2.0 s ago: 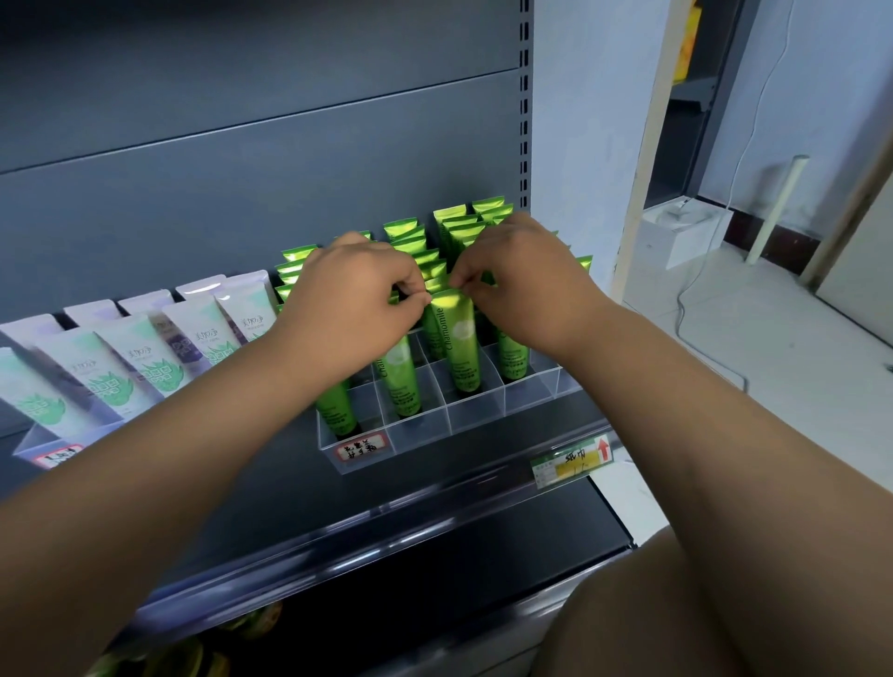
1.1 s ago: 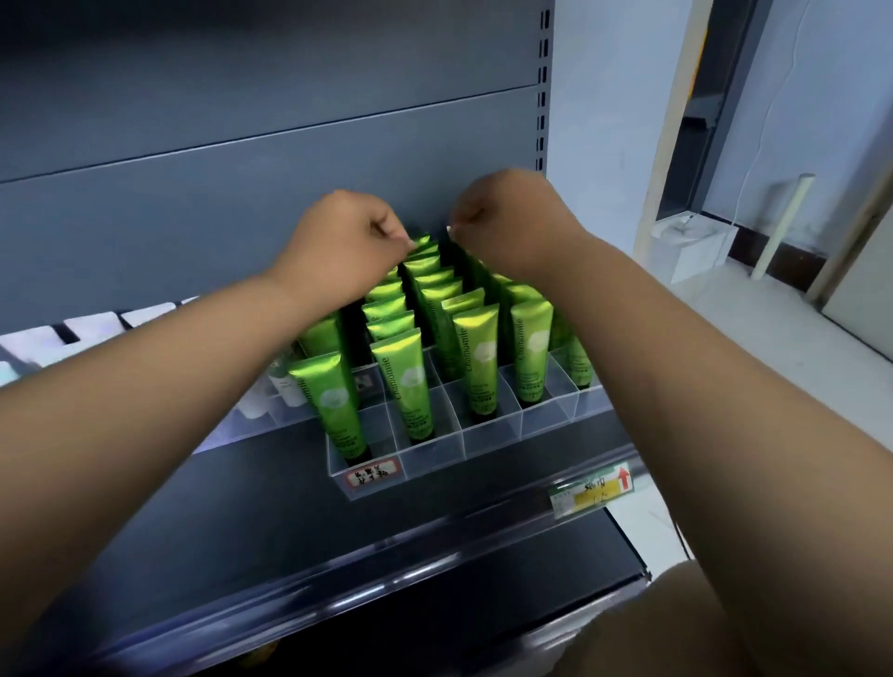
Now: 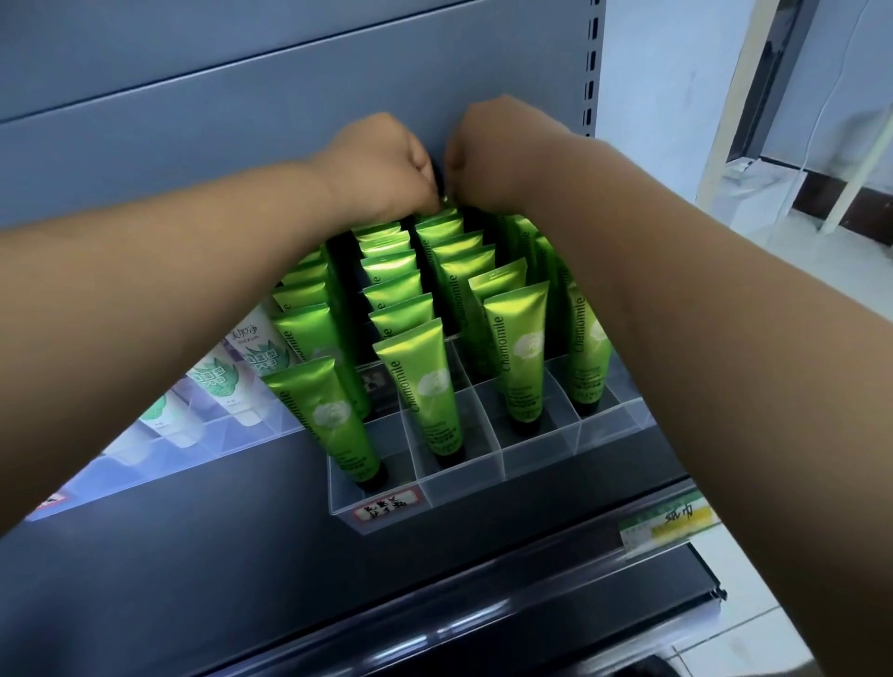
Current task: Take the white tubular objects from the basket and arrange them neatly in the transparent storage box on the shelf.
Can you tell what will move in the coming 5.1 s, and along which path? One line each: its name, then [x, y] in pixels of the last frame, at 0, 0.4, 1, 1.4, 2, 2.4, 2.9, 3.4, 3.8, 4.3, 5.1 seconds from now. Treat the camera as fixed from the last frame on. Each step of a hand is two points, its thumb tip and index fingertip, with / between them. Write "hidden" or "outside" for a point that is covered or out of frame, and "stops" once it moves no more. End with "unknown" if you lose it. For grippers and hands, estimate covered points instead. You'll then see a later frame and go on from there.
green cream tube: [589, 345] [589, 345] [589, 345] [589, 345] [589, 345] [596, 337] [611, 339] [626, 340] [633, 353] stops
green cream tube: [685, 341] [685, 341] [685, 341] [685, 341] [685, 341] [685, 341] [685, 341] [685, 341] [685, 341] [694, 315] [698, 315]
left hand: [431, 200]/[432, 199] [431, 203]/[436, 199] [431, 202]/[438, 193] [446, 193]/[444, 195] [597, 219]/[579, 236] [591, 274]/[595, 268] [591, 271]/[596, 287] [593, 273]/[602, 281] [595, 267]/[594, 275] [689, 212]/[685, 206] [645, 236]/[660, 247]
right hand: [464, 170]/[458, 176] [463, 174]/[455, 181] [444, 162]/[457, 163] [458, 155]/[475, 157] [659, 179]/[642, 200] [670, 247]/[621, 256] [642, 249]/[616, 256] [639, 249]/[611, 259] [679, 224]/[631, 230] [733, 231]/[704, 240] [719, 229]/[694, 230]

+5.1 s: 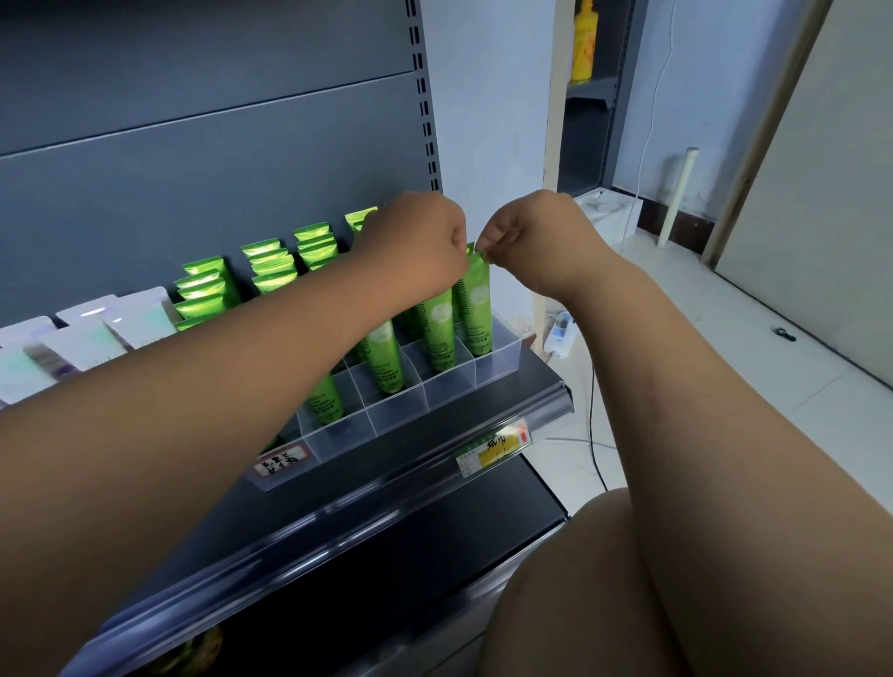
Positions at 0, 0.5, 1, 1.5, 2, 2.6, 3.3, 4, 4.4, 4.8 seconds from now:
green cream tube: [474, 303] [474, 303] [451, 322] stops
left hand: [445, 255]/[456, 262] [440, 249]/[435, 255] [290, 249]/[257, 245] [209, 347]/[186, 338] [313, 285]/[303, 271] [329, 297]/[327, 296] [329, 307]/[338, 311] [318, 275]/[328, 280] [322, 275]/[332, 285] [315, 279]/[331, 281]
right hand: [495, 249]/[482, 250] [502, 256]/[476, 256] [328, 276]/[343, 237] [309, 288]/[333, 253] [377, 232]/[371, 200] [367, 281]/[355, 268] [360, 285]/[360, 298] [369, 262]/[364, 273] stops

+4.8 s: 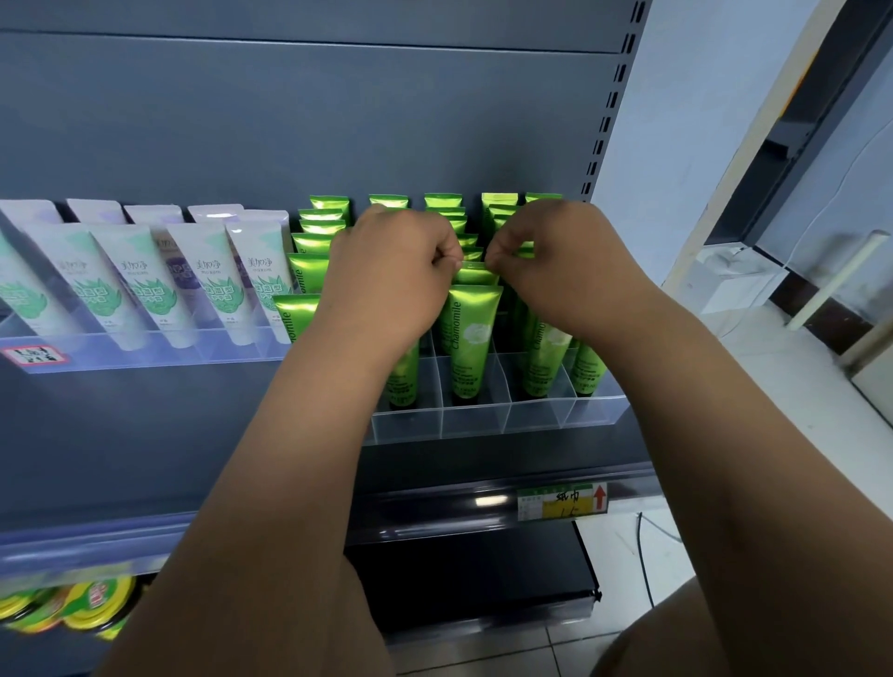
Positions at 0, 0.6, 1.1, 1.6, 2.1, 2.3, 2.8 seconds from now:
green cream tube: [544, 352] [544, 352] [544, 352] [544, 352] [544, 352] [544, 352] [566, 342]
left hand: [442, 254]/[457, 261] [437, 257]/[451, 265] [438, 260]/[452, 268] [444, 257]/[456, 261] [480, 237]/[479, 245] [518, 239]/[510, 249] [555, 277]/[545, 287]
right hand: [501, 249]/[492, 261] [495, 250]/[487, 262] [489, 250]/[484, 260] [492, 249]/[488, 262] [572, 207]/[552, 212] [581, 223]/[567, 225] [588, 299]/[563, 288]

